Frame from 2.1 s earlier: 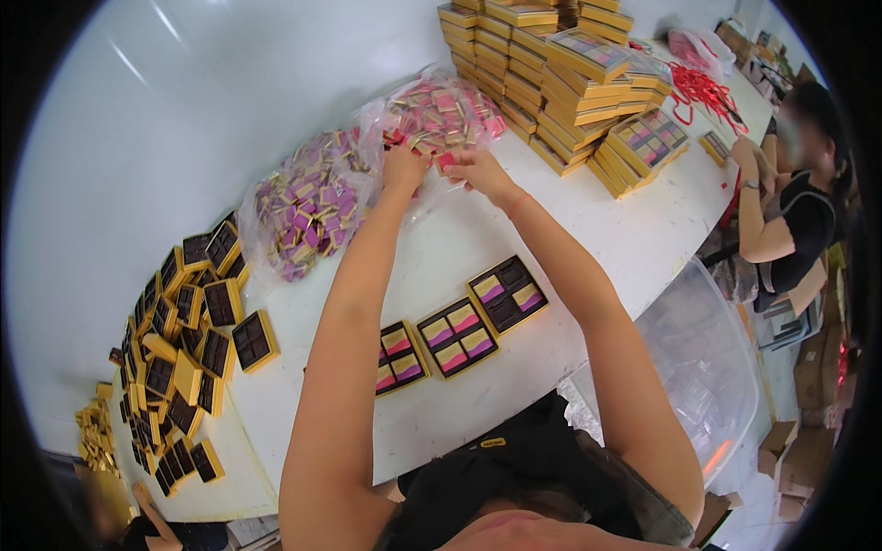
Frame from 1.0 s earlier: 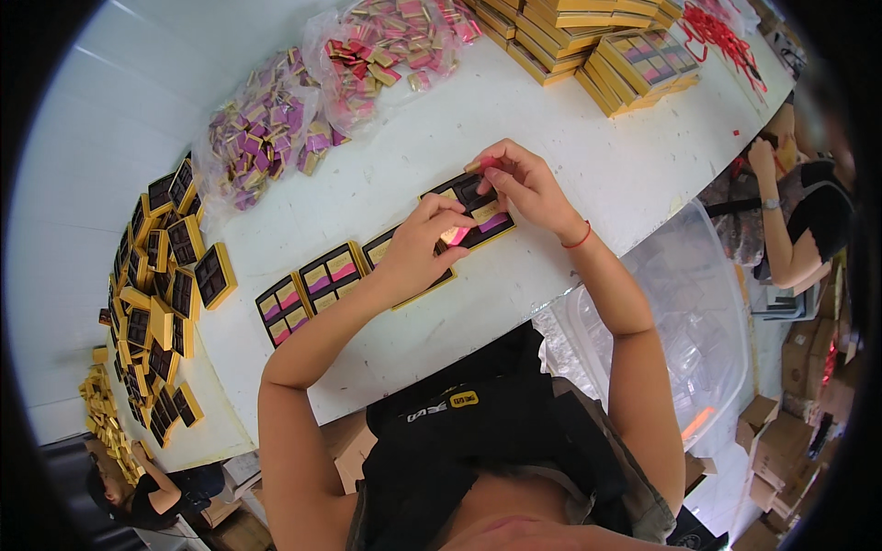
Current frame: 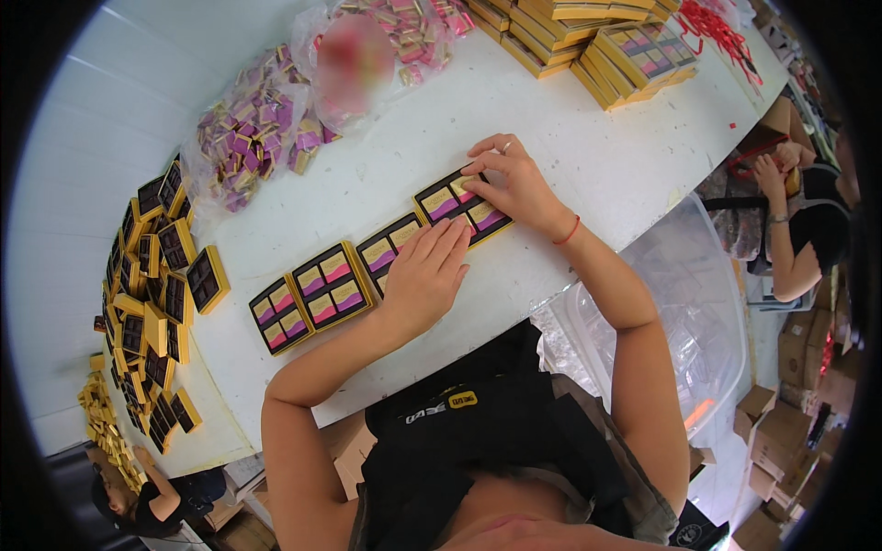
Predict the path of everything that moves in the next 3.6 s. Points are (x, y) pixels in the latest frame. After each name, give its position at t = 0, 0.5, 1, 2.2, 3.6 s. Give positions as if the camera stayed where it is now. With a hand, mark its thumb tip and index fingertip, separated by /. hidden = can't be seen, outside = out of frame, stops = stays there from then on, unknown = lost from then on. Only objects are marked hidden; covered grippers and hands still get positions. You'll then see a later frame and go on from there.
clear plastic lid: hidden hidden hidden (378, 312) (281, 319)
clear plastic lid: hidden hidden hidden (405, 284) (417, 314)
clear plastic lid: hidden hidden hidden (394, 282) (411, 294)
left hand: (455, 263)/(468, 231) (447, 256)/(463, 228) (428, 313)/(439, 289) (354, 365)/(366, 228) (314, 340)/(282, 291)
right hand: (473, 181)/(470, 170) (514, 254)/(509, 217) (613, 332)/(647, 319) (426, 265)/(384, 267) (422, 288)/(403, 288)

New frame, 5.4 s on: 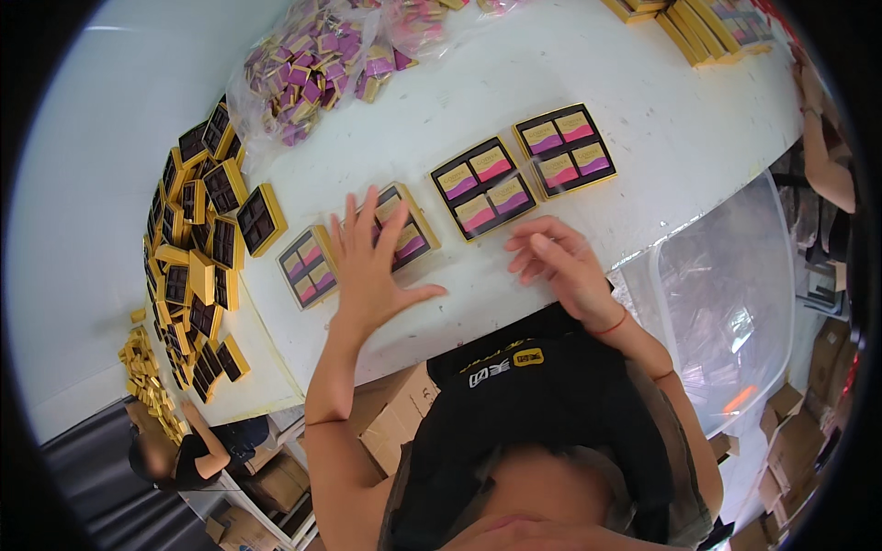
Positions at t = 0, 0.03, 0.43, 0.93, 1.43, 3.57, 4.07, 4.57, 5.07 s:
gold four-compartment box: (311, 267) (311, 267) (311, 267) (311, 267) (311, 267) (311, 267) (311, 267) (311, 267) (373, 234)
gold four-compartment box: (400, 230) (399, 228) (376, 225) (376, 225) (376, 225) (376, 225) (394, 225) (558, 153) (540, 155)
gold four-compartment box: (484, 189) (484, 189) (484, 189) (505, 184) (500, 193) (468, 142) (554, 148) hidden hidden
clear plastic lid: (309, 267) (309, 267) (309, 267) (309, 267) (309, 267) (309, 267) (309, 267) (309, 267) (366, 236)
clear plastic lid: (397, 230) (397, 228) (375, 224) (375, 224) (375, 224) (375, 224) (394, 225) (559, 152) (540, 155)
clear plastic lid: (507, 220) (497, 223) (488, 189) (502, 183) (496, 193) (467, 141) (555, 148) hidden hidden
clear plastic lid: hidden hidden hidden hidden (712, 299) (557, 149) hidden hidden hidden
left hand: (440, 281)/(412, 201) (449, 284)/(420, 200) (474, 237)/(487, 157) (506, 218)/(507, 149) (516, 223)/(509, 162) (494, 202)/(468, 120) (409, 268)/(380, 184) (490, 246)/(442, 135) (391, 279)/(330, 194)
right hand: (535, 239)/(510, 233) (525, 241)/(499, 235) (725, 238)/(721, 224) (651, 305)/(661, 312) (721, 296)/(718, 300) (582, 148)/(583, 97) (578, 154)/(581, 113) (603, 160)/(589, 117) (583, 167)/(581, 119)

